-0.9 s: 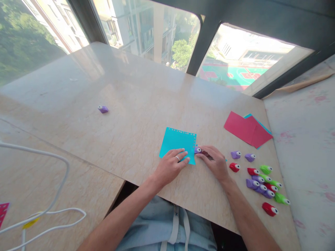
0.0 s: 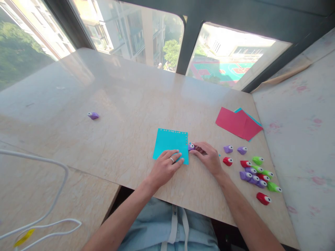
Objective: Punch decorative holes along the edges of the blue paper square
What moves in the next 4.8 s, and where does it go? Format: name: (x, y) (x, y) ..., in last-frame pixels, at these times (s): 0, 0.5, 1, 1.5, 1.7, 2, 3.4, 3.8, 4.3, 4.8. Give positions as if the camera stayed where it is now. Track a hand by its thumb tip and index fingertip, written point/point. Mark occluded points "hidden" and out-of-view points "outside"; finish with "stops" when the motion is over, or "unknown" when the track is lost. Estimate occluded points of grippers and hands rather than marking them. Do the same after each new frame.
purple craft hole punch: (191, 146) (191, 147) (190, 148) (191, 148) (190, 148) (190, 148) (192, 148) (192, 151) stops
left hand: (180, 163)/(184, 161) (181, 165)/(184, 161) (183, 165)/(186, 163) (186, 166)/(188, 161) (180, 160)/(182, 153) (176, 138)/(173, 126) (179, 141)/(179, 130) stops
right hand: (191, 151)/(191, 145) (191, 151)/(190, 145) (190, 152)/(189, 146) (194, 151)/(191, 145) (197, 148)/(196, 145) (193, 145)/(197, 151) (189, 145)/(196, 152) (190, 151)/(193, 152) (190, 148)/(194, 152) (189, 150)/(194, 155)

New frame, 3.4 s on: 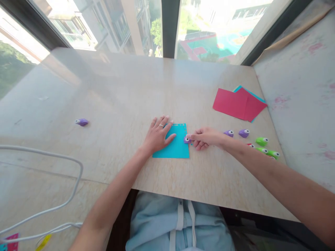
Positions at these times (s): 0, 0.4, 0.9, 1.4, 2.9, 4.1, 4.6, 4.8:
right hand: (184, 138)/(193, 143) (186, 144)/(190, 144) (186, 141)/(191, 144) (184, 144)/(191, 147) stops

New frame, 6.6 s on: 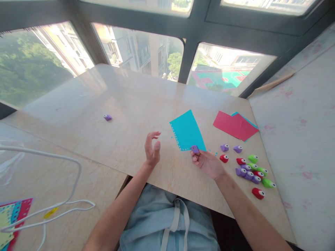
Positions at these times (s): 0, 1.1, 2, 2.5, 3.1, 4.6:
blue paper square: (187, 131) (188, 137) (172, 149) (178, 148) (173, 144) (176, 147)
purple craft hole punch: (195, 150) (194, 156) (192, 154) (195, 152) (188, 154) (193, 157)
left hand: (158, 141)/(159, 134) (194, 155)/(195, 157) (186, 159)/(185, 159) (188, 169)/(187, 151) (187, 155)/(180, 147) (192, 157)/(186, 150)
right hand: (198, 149)/(194, 149) (200, 155)/(193, 155) (190, 160)/(188, 152) (192, 156)/(194, 147) (187, 158)/(188, 149) (195, 159)/(189, 150)

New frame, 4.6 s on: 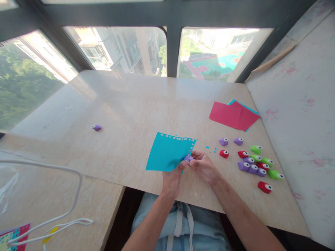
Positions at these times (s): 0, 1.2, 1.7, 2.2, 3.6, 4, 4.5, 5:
blue paper square: (169, 151) (169, 152) (169, 148) (169, 151) (182, 138) (175, 150) (175, 148) (170, 152)
purple craft hole punch: (188, 160) (186, 159) (186, 155) (187, 152) (196, 151) (188, 155) stops
left hand: (186, 161)/(181, 153) (183, 160)/(181, 154) (176, 154)/(174, 149) (178, 156)/(171, 149) (170, 159)/(164, 155) (186, 157)/(184, 154) (185, 156)/(183, 155) (184, 156)/(179, 152)
right hand: (190, 163)/(184, 152) (188, 162)/(184, 155) (190, 154)/(185, 150) (191, 150)/(189, 144) (196, 149)/(194, 154) (188, 153)/(186, 160) (187, 153)/(186, 160) (185, 154)/(184, 158)

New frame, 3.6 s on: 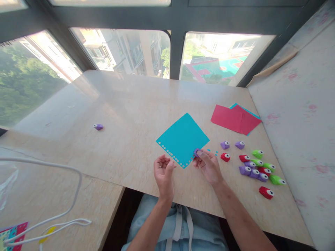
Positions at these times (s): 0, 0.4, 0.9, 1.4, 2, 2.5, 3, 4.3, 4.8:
blue paper square: (183, 139) (176, 151) (177, 150) (171, 154) (173, 157) (172, 156) (173, 155) (173, 152) (179, 147)
purple craft hole punch: (197, 153) (189, 157) (188, 158) (187, 158) (186, 158) (187, 159) (187, 158) (187, 158) (186, 161)
left hand: (171, 161)/(165, 156) (188, 159)/(185, 156) (186, 158)/(184, 157) (186, 159)/(180, 154) (186, 160)/(180, 155) (186, 160)/(179, 154) (185, 159)/(179, 154) (183, 159)/(179, 153) (179, 159)/(178, 155)
right hand: (197, 151)/(195, 156) (189, 155)/(187, 163) (189, 156)/(187, 163) (187, 156)/(185, 160) (187, 158)/(188, 162) (188, 158)/(186, 158) (187, 158)/(187, 155) (187, 158)/(186, 153) (186, 162)/(186, 156)

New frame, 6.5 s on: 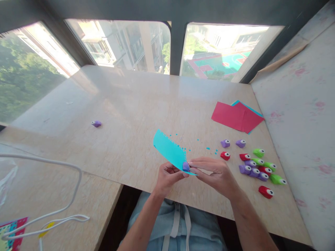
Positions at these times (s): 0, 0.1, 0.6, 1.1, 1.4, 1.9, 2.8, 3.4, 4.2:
blue paper square: (171, 151) (171, 151) (179, 155) (176, 153) (177, 155) (179, 155) (168, 148) (165, 147) (165, 147)
purple craft hole punch: (186, 167) (187, 167) (190, 168) (193, 164) (193, 163) (195, 165) (209, 165) (206, 168) (195, 168)
left hand: (188, 174)/(186, 169) (188, 173)/(186, 169) (192, 177)/(189, 170) (189, 173)/(188, 167) (177, 166)/(178, 152) (172, 153)/(171, 153) (166, 152)/(162, 150) (155, 165)/(138, 156) (197, 168)/(195, 164)
right hand: (192, 170)/(187, 164) (192, 171)/(187, 165) (191, 172)/(186, 165) (194, 167)/(190, 164) (195, 164)/(190, 162) (195, 166)/(191, 164) (213, 167)/(208, 158) (211, 168)/(203, 158) (201, 168)/(194, 158)

